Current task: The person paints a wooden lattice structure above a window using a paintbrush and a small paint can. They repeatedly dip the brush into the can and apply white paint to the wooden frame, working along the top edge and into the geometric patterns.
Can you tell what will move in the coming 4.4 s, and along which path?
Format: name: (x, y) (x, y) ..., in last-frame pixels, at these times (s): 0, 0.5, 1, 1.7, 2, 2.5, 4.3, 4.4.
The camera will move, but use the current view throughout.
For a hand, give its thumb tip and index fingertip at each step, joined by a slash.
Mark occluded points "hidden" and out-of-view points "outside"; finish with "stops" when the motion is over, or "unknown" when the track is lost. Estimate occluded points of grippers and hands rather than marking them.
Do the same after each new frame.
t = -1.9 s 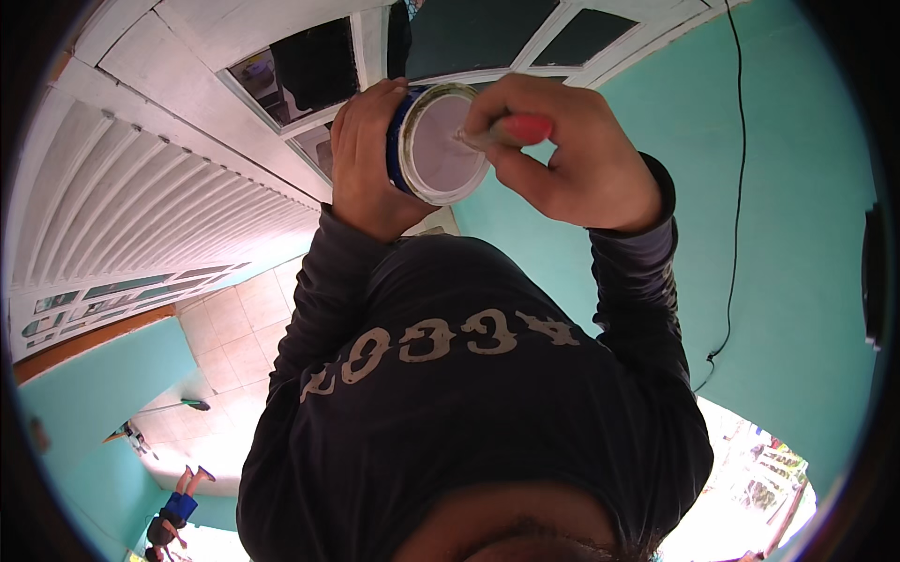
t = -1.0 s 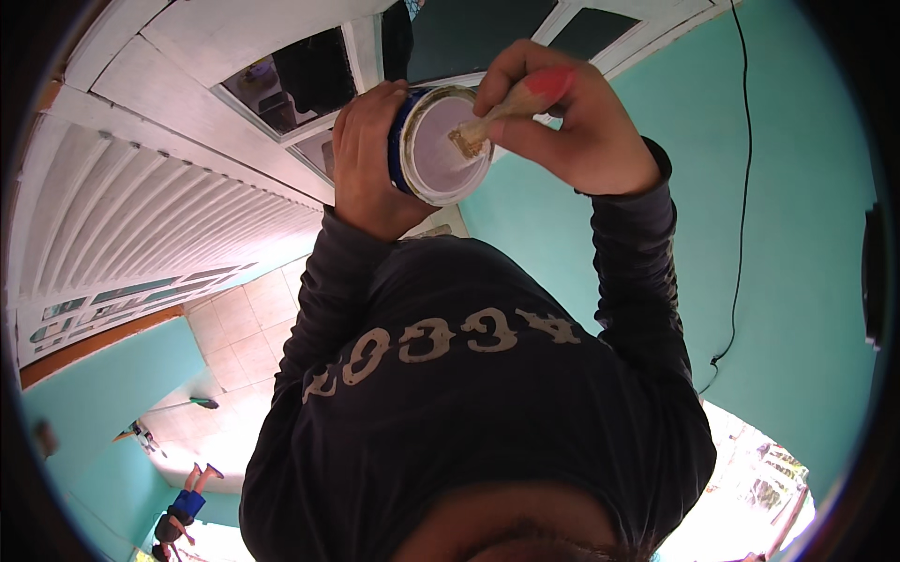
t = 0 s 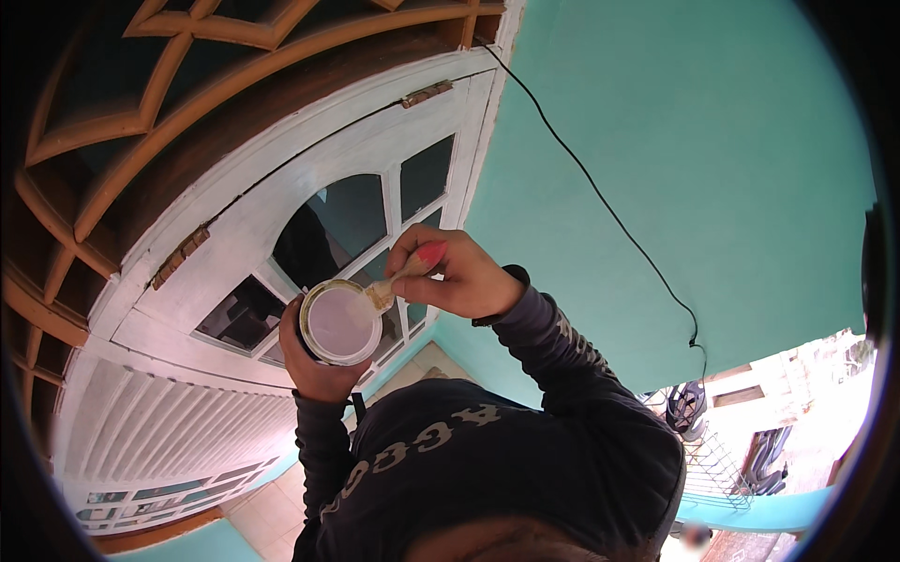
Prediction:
small blue paint can: (340, 322) (343, 312) (318, 304) (204, 285) (202, 285) (207, 281) stops
paintbrush with red-tipped wooden handle: (398, 278) (413, 274) (476, 191) (541, 38) (551, 37) (539, 25) (537, 26) (535, 30)
left hand: (369, 344)/(299, 298) (381, 338)/(308, 288) (358, 342)/(270, 275) (234, 333)/(148, 268) (222, 336)/(147, 267) (230, 332)/(152, 255) (232, 321)/(153, 237) (230, 322)/(151, 238)
right hand: (397, 292)/(395, 276) (413, 283)/(413, 266) (515, 189)/(515, 187) (542, 35)/(548, 41) (550, 34)/(553, 40) (544, 21)/(549, 25) (541, 25)/(544, 30) (537, 29)/(540, 33)

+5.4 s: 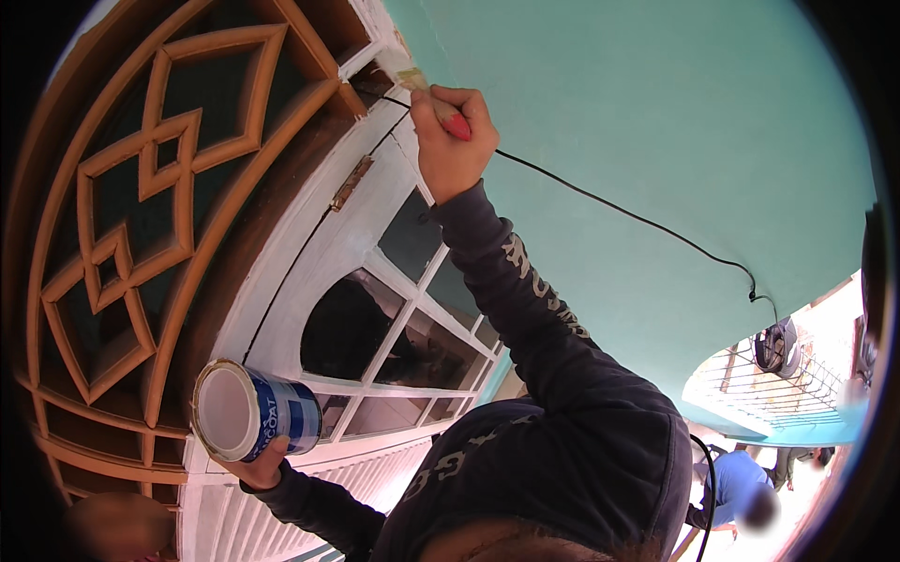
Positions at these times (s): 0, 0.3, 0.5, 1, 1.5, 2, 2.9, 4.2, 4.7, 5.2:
paintbrush with red-tipped wooden handle: (427, 98) (428, 96) (402, 105) (422, 100) (412, 99) (422, 88) outside (351, 33) outside outside
left hand: (272, 439)/(203, 393) (273, 439)/(203, 393) (274, 438)/(204, 393) (278, 439)/(203, 393) (276, 436)/(203, 392) (280, 437)/(203, 392) (294, 437)/(196, 384) (299, 437)/(193, 389) (289, 444)/(196, 392) (281, 441)/(199, 392)
right hand: (411, 100)/(426, 98) (411, 99)/(425, 98) (397, 109)/(410, 111) (418, 104)/(429, 104) (417, 99)/(426, 97) (408, 97)/(422, 96) (327, 4)/outside (349, 38)/(361, 27) outside outside

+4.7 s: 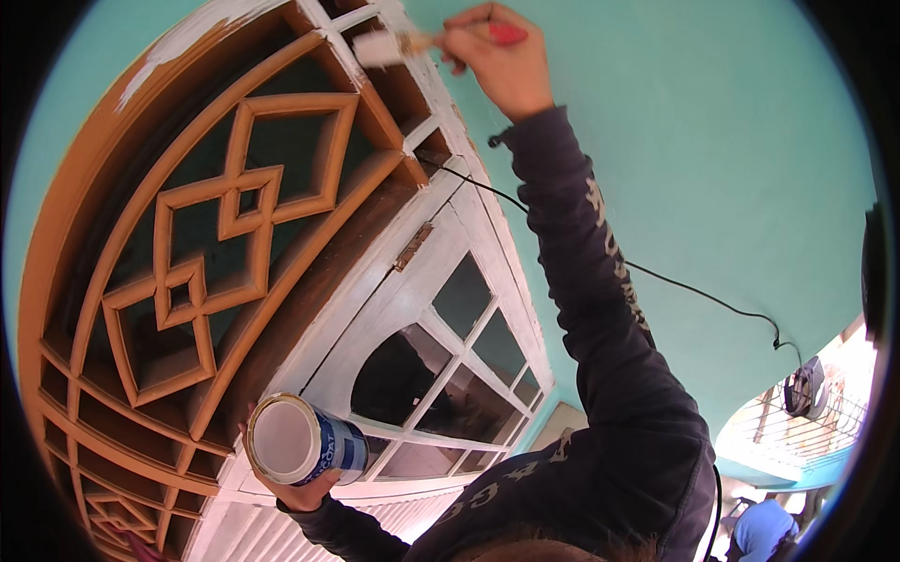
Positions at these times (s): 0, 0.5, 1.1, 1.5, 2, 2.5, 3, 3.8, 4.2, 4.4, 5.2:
paintbrush with red-tipped wooden handle: (436, 41) (415, 26) (445, 48) (445, 41) (428, 93) (449, 73) (449, 53) (437, 59) (443, 79) (469, 113) (464, 96)
left hand: (332, 474)/(243, 416) (324, 471)/(246, 417) (320, 469)/(246, 416) stops
right hand: (434, 32)/(439, 27) (425, 27)/(428, 29) (443, 44)/(446, 47) (443, 38)/(443, 41) (430, 57)/(437, 61) (442, 83)/(441, 70) (446, 65)/(440, 56) (442, 61)/(439, 60) (451, 88)/(448, 82) (467, 105)/(463, 100) (465, 104)/(462, 100)

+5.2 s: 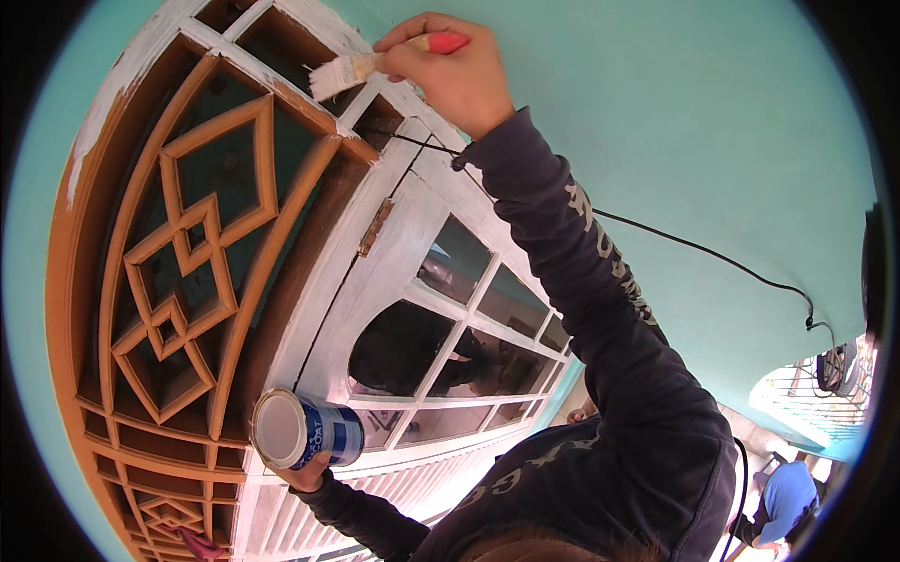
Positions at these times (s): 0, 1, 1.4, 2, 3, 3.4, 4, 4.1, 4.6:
paintbrush with red-tipped wooden handle: (382, 60) (384, 63) (369, 110) (404, 95) (388, 78) (393, 73) (409, 146) (424, 172) (420, 130)
right hand: (384, 70)/(384, 64) (388, 73)/(383, 63) (371, 128)/(360, 113) (403, 79)/(406, 84) (375, 58)/(394, 62) (380, 58)/(400, 58) (415, 161)/(420, 152) (427, 175)/(427, 165) (425, 143)/(426, 134)

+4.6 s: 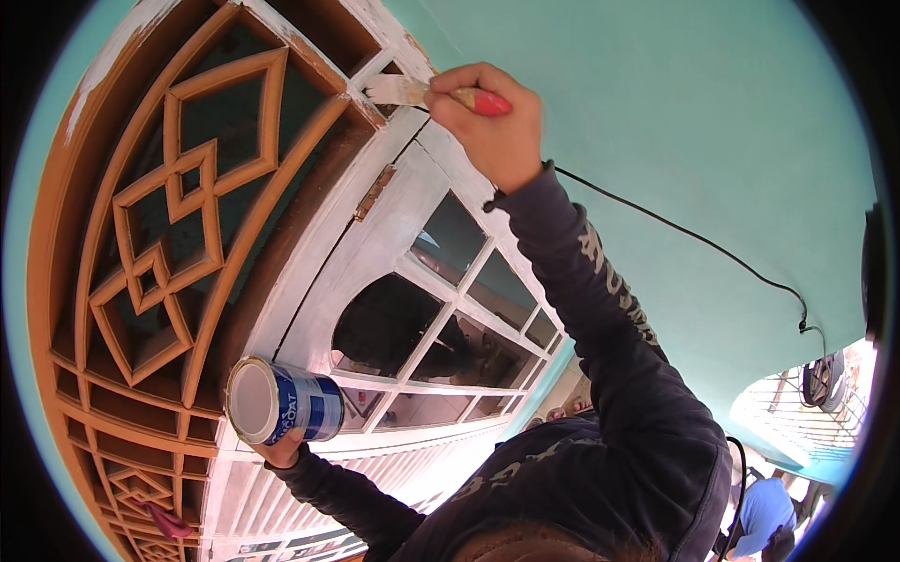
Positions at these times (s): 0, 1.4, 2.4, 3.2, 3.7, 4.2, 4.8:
small blue paint can: (283, 402) (284, 399) (283, 403) (287, 399) (285, 397) (381, 403) (397, 412)
paintbrush with red-tipped wooden handle: (432, 96) (439, 118) (441, 104) (435, 111) (438, 88) (407, 313) (383, 418)
left hand: (291, 427)/(237, 387) (293, 426)/(236, 386) (294, 427)/(235, 385) (302, 428)/(234, 382) (307, 426)/(234, 379) (428, 424)/(338, 385) (431, 418)/(352, 399)
right hand: (435, 108)/(437, 100) (443, 113)/(443, 106) (440, 110)/(440, 98) (445, 114)/(444, 104) (447, 95)/(445, 84) (445, 317)/(427, 270) (389, 421)/(375, 413)

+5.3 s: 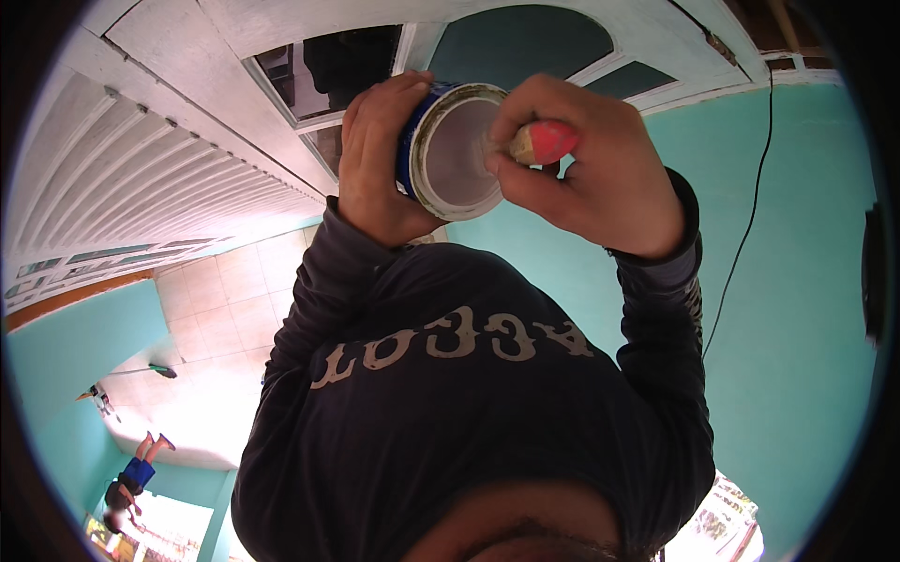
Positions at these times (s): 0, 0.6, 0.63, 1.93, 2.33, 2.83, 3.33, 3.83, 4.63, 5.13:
small blue paint can: (456, 150) (457, 159) (456, 160) (480, 163) (483, 155) (420, 90) outside outside outside outside
paintbrush with red-tipped wooden handle: (520, 146) (522, 146) (514, 147) (603, 188) (600, 196) (795, 164) hidden hidden hidden hidden
left hand: (472, 185)/(425, 83) (458, 183)/(433, 100) (458, 182)/(434, 100) (478, 201)/(473, 101) (483, 209)/(480, 105) (442, 189)/(375, 1) (337, 77)/outside (364, 78)/outside unknown
right hand: (507, 160)/(515, 132) (527, 160)/(517, 154) (521, 159)/(512, 153) (608, 204)/(611, 188) (611, 205)/(610, 195) (789, 183)/(793, 173) unknown

